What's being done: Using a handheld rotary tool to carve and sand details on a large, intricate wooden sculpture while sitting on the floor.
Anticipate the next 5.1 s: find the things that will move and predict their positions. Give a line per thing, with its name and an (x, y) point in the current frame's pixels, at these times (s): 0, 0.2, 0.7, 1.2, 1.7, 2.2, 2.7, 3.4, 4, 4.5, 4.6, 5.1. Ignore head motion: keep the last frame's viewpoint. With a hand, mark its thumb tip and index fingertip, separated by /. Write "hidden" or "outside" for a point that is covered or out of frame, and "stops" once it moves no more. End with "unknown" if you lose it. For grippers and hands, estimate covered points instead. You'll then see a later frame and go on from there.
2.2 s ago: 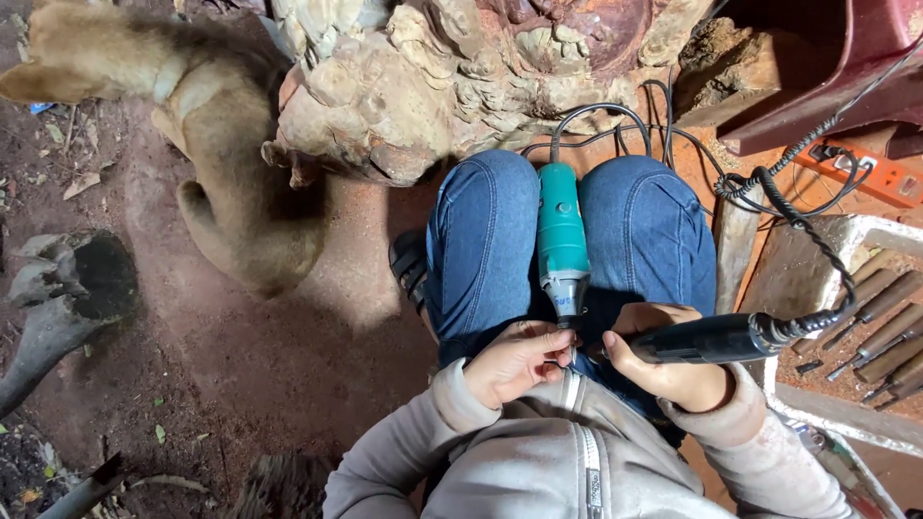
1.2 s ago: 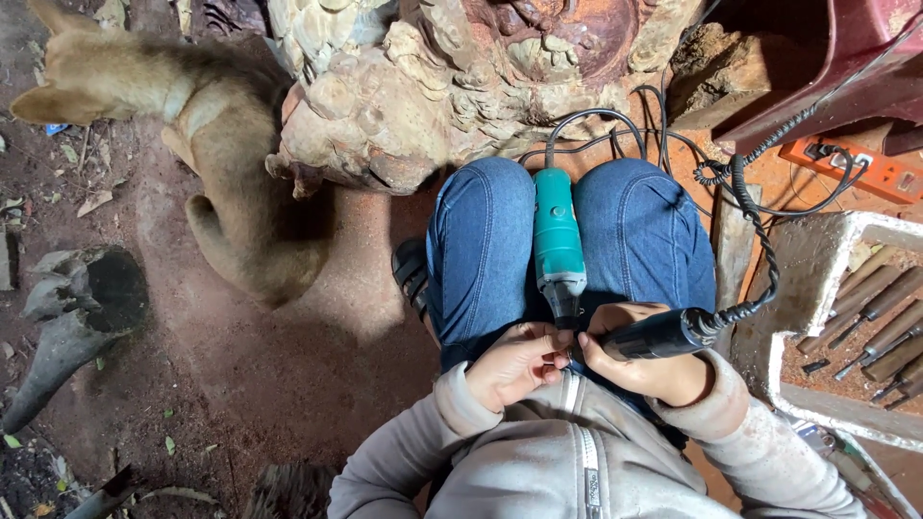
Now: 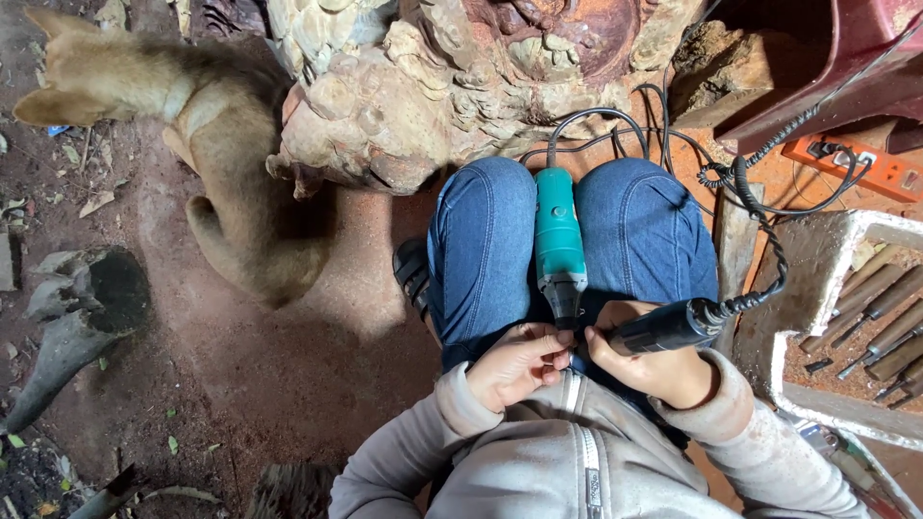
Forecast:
black rotary tool with coiled cord: (656, 330) (647, 336) (641, 337) (653, 325) (638, 334) (631, 331) (652, 334) (641, 354) (646, 324) (642, 337) (642, 334) (679, 383)
right hand: (588, 333)/(602, 345) (581, 338)/(595, 351) (576, 340)/(594, 350) (592, 332)/(604, 341) (577, 343)/(595, 351) (574, 340)/(597, 350) (584, 337)/(602, 346) (575, 345)/(596, 360) (584, 335)/(599, 341) (578, 343)/(596, 351) (578, 342)/(595, 349) (596, 353)/(604, 377)

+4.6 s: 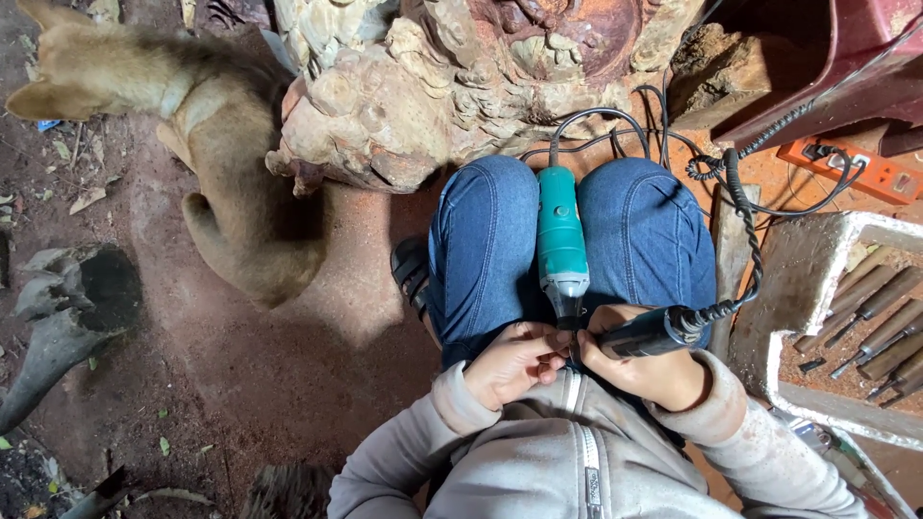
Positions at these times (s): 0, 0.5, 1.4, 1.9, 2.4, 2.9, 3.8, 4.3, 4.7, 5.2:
black rotary tool with coiled cord: (643, 334) (681, 384) (668, 363) (663, 361) (672, 381) (665, 378) (664, 351) (663, 349) (664, 351) (662, 318)
right hand: (579, 342)/(596, 349) (598, 353)/(606, 377) (591, 334)/(606, 358) (587, 336)/(603, 361) (591, 352)/(604, 373) (587, 346)/(603, 369) (591, 327)/(605, 351) (587, 330)/(602, 354) (587, 335)/(603, 359) (595, 324)/(603, 337)

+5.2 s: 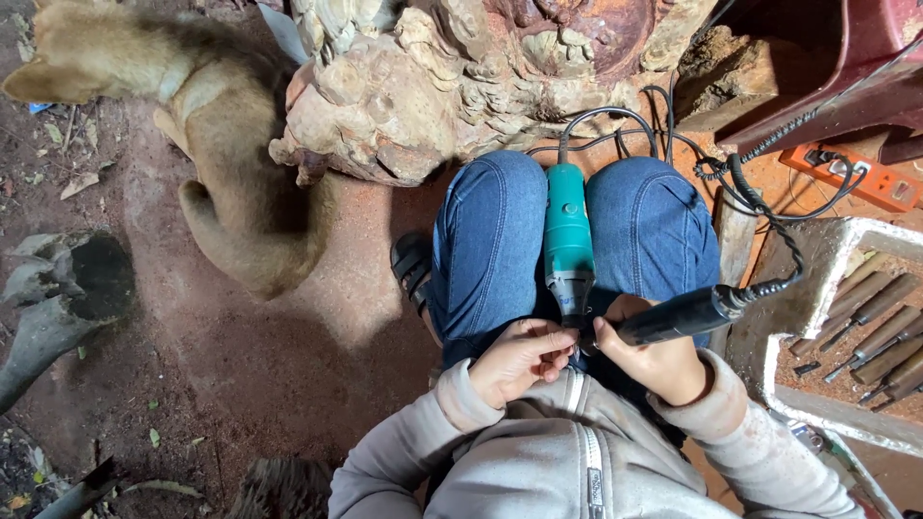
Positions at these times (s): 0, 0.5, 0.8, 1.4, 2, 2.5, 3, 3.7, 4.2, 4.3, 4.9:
black rotary tool with coiled cord: (668, 319) (665, 334) (660, 324) (688, 334) (664, 335) (651, 334) (644, 338) (650, 319) (637, 325) (635, 327) (660, 323)
right hand: (600, 323)/(607, 336) (590, 333)/(600, 345) (592, 328)/(600, 345) (610, 332)/(618, 344) (596, 334)/(606, 343) (588, 338)/(602, 346) (583, 348)/(600, 355) (594, 330)/(613, 344) (585, 335)/(605, 345) (583, 336)/(606, 348) (601, 331)/(617, 343)

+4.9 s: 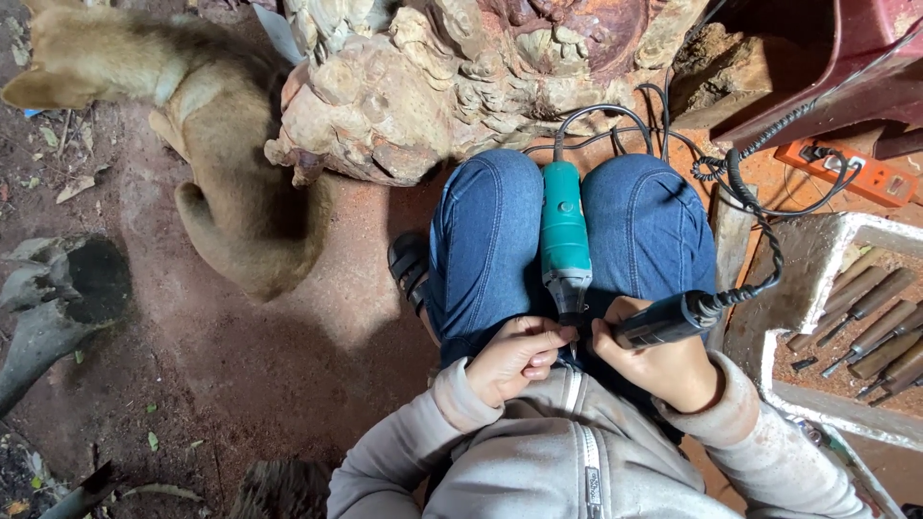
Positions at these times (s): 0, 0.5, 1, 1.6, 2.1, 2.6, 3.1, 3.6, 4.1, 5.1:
black rotary tool with coiled cord: (658, 321) (640, 332) (638, 329) (710, 320) (715, 343) (671, 378) (666, 367) (672, 371) (669, 352) (672, 343)
right hand: (599, 330)/(615, 342) (584, 343)/(601, 352) (583, 341)/(601, 350) (630, 323)/(638, 336) (627, 333)/(633, 348) (590, 348)/(596, 367) (592, 337)/(600, 358) (595, 343)/(606, 365) (598, 324)/(612, 351) (591, 337)/(598, 346)

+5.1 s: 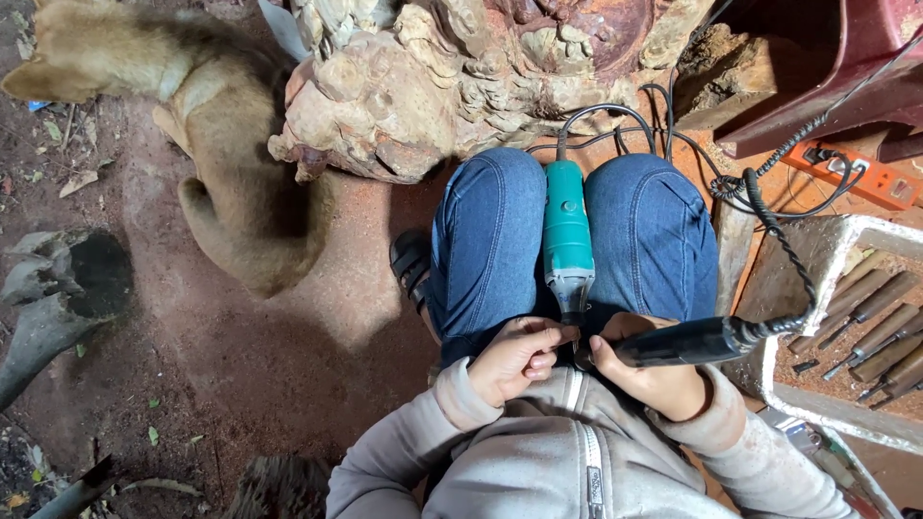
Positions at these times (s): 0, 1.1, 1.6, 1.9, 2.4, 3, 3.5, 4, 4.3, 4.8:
black rotary tool with coiled cord: (672, 345) (688, 332) (655, 337) (645, 337) (643, 336) (631, 319) (643, 324) (627, 324) (639, 317) (686, 371)
right hand: (590, 339)/(598, 347) (608, 330)/(617, 339) (589, 334)/(602, 341) (583, 339)/(600, 345) (583, 343)/(601, 350) (581, 326)/(604, 339) (586, 332)/(607, 346) (577, 331)/(601, 341) (586, 325)/(609, 343) (605, 343)/(616, 364)

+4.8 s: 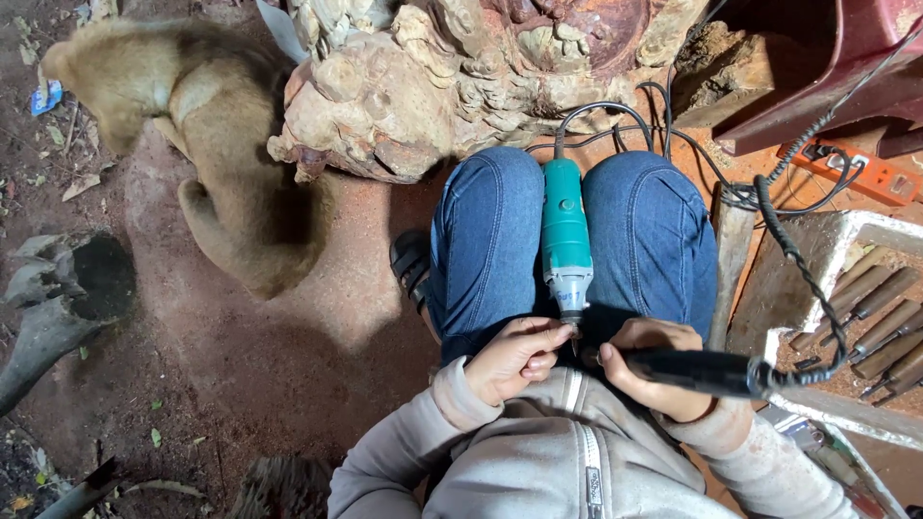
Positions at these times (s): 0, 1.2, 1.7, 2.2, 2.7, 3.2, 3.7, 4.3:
black rotary tool with coiled cord: (684, 369) (661, 367) (658, 375) (669, 361) (663, 362) (703, 333) (664, 343) (661, 341)
right hand: (603, 342)/(613, 363) (588, 339)/(603, 358) (588, 342)/(601, 358) (598, 334)/(611, 351) (588, 336)/(602, 356) (617, 326)/(623, 339) (588, 330)/(600, 345) (588, 340)/(598, 347)

